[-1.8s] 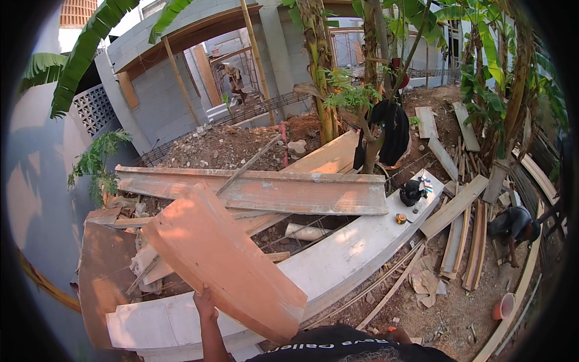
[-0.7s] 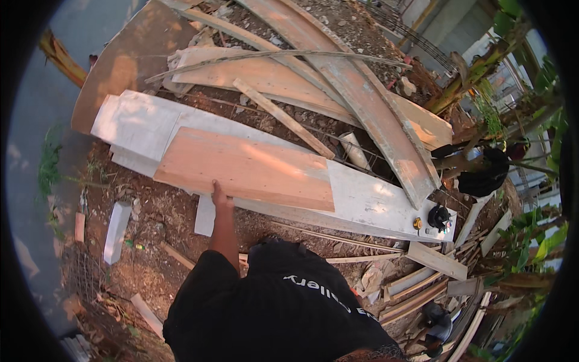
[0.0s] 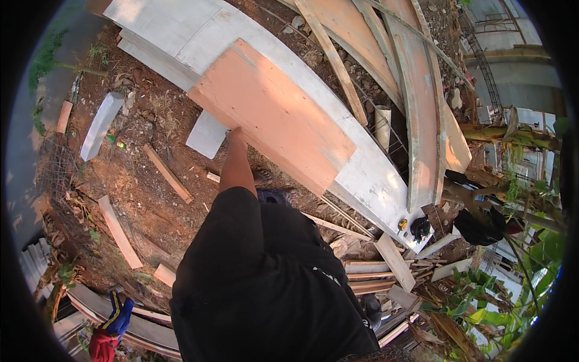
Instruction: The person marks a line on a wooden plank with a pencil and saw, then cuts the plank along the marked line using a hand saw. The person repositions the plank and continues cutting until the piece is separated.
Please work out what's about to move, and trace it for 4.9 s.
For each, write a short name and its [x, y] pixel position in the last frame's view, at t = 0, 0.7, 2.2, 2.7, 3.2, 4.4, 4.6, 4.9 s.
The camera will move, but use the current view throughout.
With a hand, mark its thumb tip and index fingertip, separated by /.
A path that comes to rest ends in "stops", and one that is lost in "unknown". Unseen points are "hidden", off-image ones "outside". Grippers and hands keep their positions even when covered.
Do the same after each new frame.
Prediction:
reddish plywood plank: [271, 115] [275, 116] [259, 106] [251, 106] [249, 102] stops
hand saw with orange handle: hidden [359, 262] [265, 86] [213, 87] [216, 98] [227, 108] [220, 106] [218, 104]
left hand: [238, 124]/[233, 124] [241, 132]/[230, 133] [228, 117]/[225, 118] [194, 86]/[195, 91] [191, 86]/[194, 97] stops
right hand: [340, 284]/[338, 281] [358, 267]/[356, 263] [313, 113]/[324, 98] [240, 107]/[239, 87] [238, 117]/[237, 98] [246, 130]/[243, 112] [240, 129]/[236, 109] [239, 128]/[235, 106]

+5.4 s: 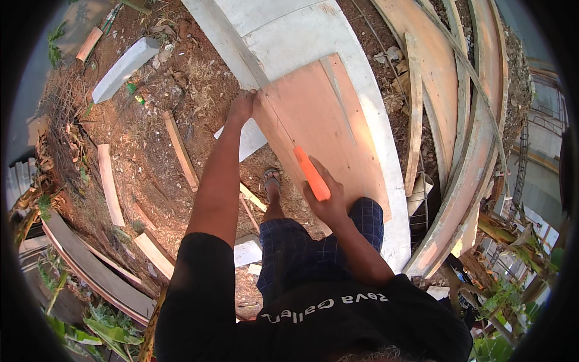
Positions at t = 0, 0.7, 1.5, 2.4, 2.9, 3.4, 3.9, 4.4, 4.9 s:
hand saw with orange handle: [289, 138] [317, 190] [298, 147] [284, 118] [283, 127] [290, 127] stops
right hand: [304, 186]/[312, 158] [332, 244]/[338, 218] [310, 195]/[318, 169] [295, 164]/[301, 138] [296, 174]/[301, 147] [303, 177]/[309, 151] [306, 177]/[312, 150] [309, 185]/[315, 157] [306, 181]/[311, 156]

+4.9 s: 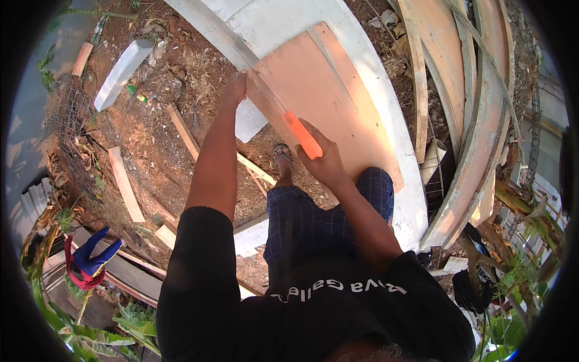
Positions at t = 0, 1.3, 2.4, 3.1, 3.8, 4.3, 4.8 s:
hand saw with orange handle: [280, 105] [310, 147] [279, 97] [313, 165] [300, 136] [300, 133] [308, 141]
left hand: [243, 73]/[244, 81] [241, 70]/[241, 77] [256, 64]/[255, 68] [246, 71]/[245, 72] stops
right hand: [302, 154]/[304, 128] [334, 191]/[332, 165] [301, 137]/[300, 116] [334, 209]/[335, 183] [315, 175]/[318, 150] [315, 174]/[318, 148] [324, 182]/[327, 157]

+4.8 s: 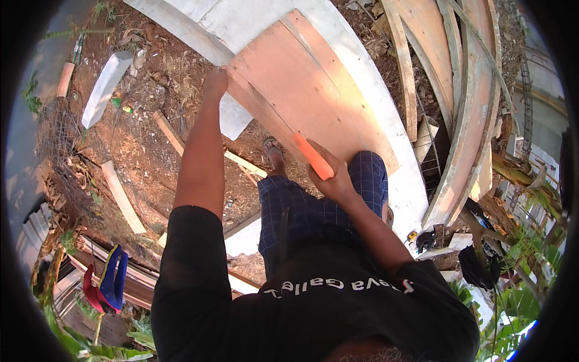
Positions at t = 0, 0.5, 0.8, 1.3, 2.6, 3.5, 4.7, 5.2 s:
hand saw with orange handle: [289, 129] [277, 114] [332, 187] [332, 185] [307, 160] [310, 156] [305, 145] [292, 136]
right hand: [311, 169]/[311, 143] [303, 160]/[302, 135] [359, 240]/[359, 211] [358, 237]/[359, 208] [328, 204]/[327, 176] [337, 205]/[339, 177] [329, 191]/[330, 168] [313, 179]/[312, 152]

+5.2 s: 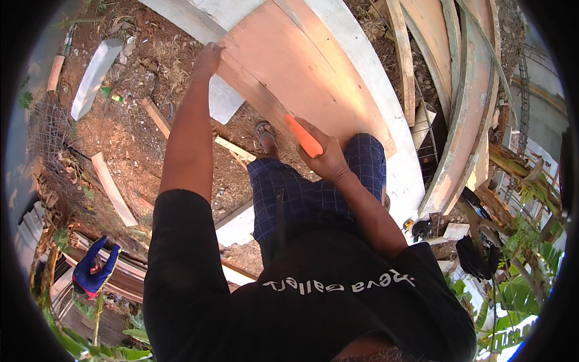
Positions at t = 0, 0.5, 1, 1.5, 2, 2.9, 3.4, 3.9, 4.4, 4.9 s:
hand saw with orange handle: [287, 112] [292, 115] [300, 131] [296, 119] [298, 120] [302, 128] [308, 133] [321, 160] [331, 171] [298, 130]
right hand: [310, 159]/[308, 129] [315, 157]/[315, 129] [324, 167]/[322, 141] [319, 156]/[317, 132] [325, 160]/[322, 136] [329, 166]/[327, 142] [334, 170]/[329, 143] [350, 199]/[343, 168] [358, 204]/[349, 166] [326, 151]/[328, 126]

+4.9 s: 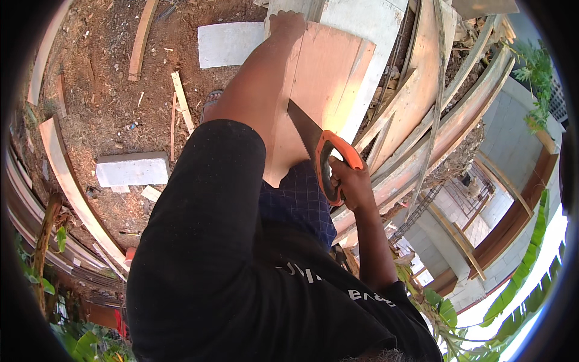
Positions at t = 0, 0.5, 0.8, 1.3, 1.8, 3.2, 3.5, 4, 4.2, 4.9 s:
reddish plywood plank: [315, 98] [313, 98] [310, 100] [300, 105] [268, 104] [254, 96] [253, 97] [258, 97] [257, 97] [263, 103]
hand saw with orange handle: [317, 145] [339, 174] [330, 165] [372, 208] [350, 221] [328, 196] [339, 178] [333, 158] [346, 175] [395, 165]
left hand: [302, 25]/[297, 21] [306, 26]/[298, 21] [306, 28]/[297, 23] [288, 28]/[282, 23] [231, 29]/[216, 29] [209, 31]/[195, 16] [215, 33]/[195, 17] [224, 34]/[203, 22] [222, 35]/[201, 24] [218, 48]/[200, 37]
right hand: [334, 175]/[337, 159] [355, 193]/[354, 176] [350, 195]/[353, 180] [379, 266]/[379, 252] [347, 270]/[359, 253] [335, 235]/[348, 213] [346, 214]/[354, 190] [348, 188]/[348, 161] [364, 190]/[360, 167] [374, 213]/[396, 200]

